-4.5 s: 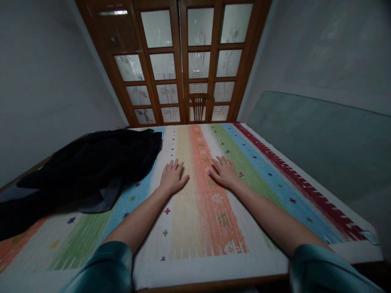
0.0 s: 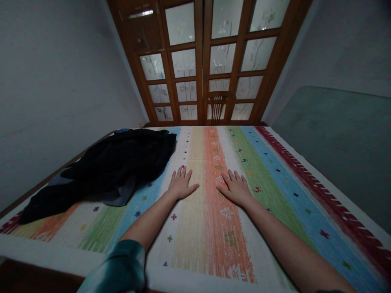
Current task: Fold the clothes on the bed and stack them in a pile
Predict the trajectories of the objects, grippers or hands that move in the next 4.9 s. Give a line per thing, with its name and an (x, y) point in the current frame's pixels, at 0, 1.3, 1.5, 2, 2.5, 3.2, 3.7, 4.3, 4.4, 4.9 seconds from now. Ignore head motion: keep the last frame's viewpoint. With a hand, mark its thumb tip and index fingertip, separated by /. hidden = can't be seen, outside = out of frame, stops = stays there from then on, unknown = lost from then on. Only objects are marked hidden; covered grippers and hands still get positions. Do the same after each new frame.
black button-up jacket: (122, 160) (122, 160) (122, 160) (120, 160) (128, 164) (156, 162) (194, 175) (200, 170) (201, 172) (204, 166)
left hand: (199, 185)/(191, 171) (195, 182)/(192, 174) (190, 179)/(189, 178) (163, 160)/(159, 154) (181, 148)/(181, 145) (144, 160)/(138, 150) (156, 174)/(147, 164) (182, 177)/(180, 177) (185, 177)/(183, 178) (200, 185)/(200, 179)
right hand: (217, 187)/(222, 174) (226, 182)/(226, 180) (233, 178)/(231, 181) (231, 179)/(230, 181) (217, 174)/(213, 177) (202, 144)/(199, 143) unknown

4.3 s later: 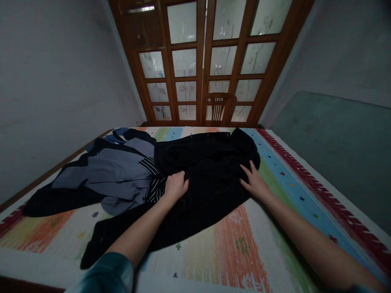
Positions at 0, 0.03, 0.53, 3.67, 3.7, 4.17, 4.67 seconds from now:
black and white striped shirt: (153, 178) (153, 178) (153, 178) (161, 138) (151, 133) (123, 156) (125, 157)
left hand: (188, 179)/(186, 180) (191, 180)/(189, 180) (208, 189)/(208, 182) (134, 107)/(134, 108) (123, 105)/(123, 105) (144, 146)/(134, 138) (193, 172)/(193, 173)
right hand: (239, 179)/(241, 165) (241, 176)/(243, 163) (215, 185)/(220, 169) unknown

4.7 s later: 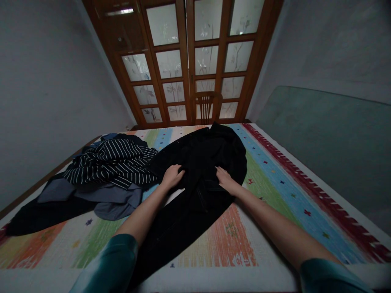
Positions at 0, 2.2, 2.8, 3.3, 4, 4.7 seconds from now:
black button-up jacket: (202, 164) (185, 181) (200, 173) (199, 175) (197, 165) (193, 156)
left hand: (184, 170)/(184, 171) (167, 151)/(173, 150) unknown
right hand: (209, 182)/(208, 170) (198, 174)/(198, 156) (228, 148)/(227, 148) (209, 149)/(207, 147) unknown

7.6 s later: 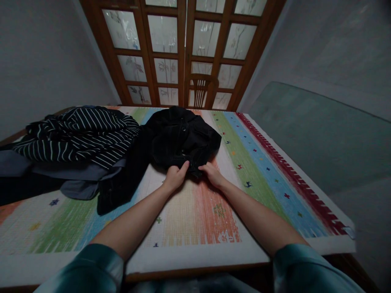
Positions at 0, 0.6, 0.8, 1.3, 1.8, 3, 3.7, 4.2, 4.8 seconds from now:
left hand: (189, 162)/(190, 167) (190, 165)/(189, 177) (191, 165)/(191, 177) (191, 165)/(189, 174) (191, 163)/(193, 174) (193, 170)/(197, 159) (193, 169)/(194, 165) stops

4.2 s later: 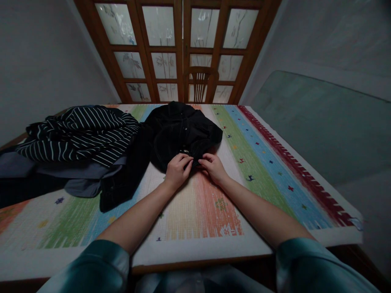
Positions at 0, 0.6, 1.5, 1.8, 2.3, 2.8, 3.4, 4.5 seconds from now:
left hand: (192, 161)/(195, 160) (192, 162)/(195, 161) (193, 163)/(190, 159) (188, 160)/(185, 157) (194, 160)/(190, 157) (187, 156)/(186, 153) (193, 160)/(193, 159) (186, 161)/(184, 151)
right hand: (198, 161)/(200, 161) (195, 160)/(194, 163) (195, 165)/(191, 163) (193, 163)/(191, 159) (192, 164)/(195, 164) (193, 165)/(195, 167) (191, 165)/(194, 166) (214, 151)/(213, 145)

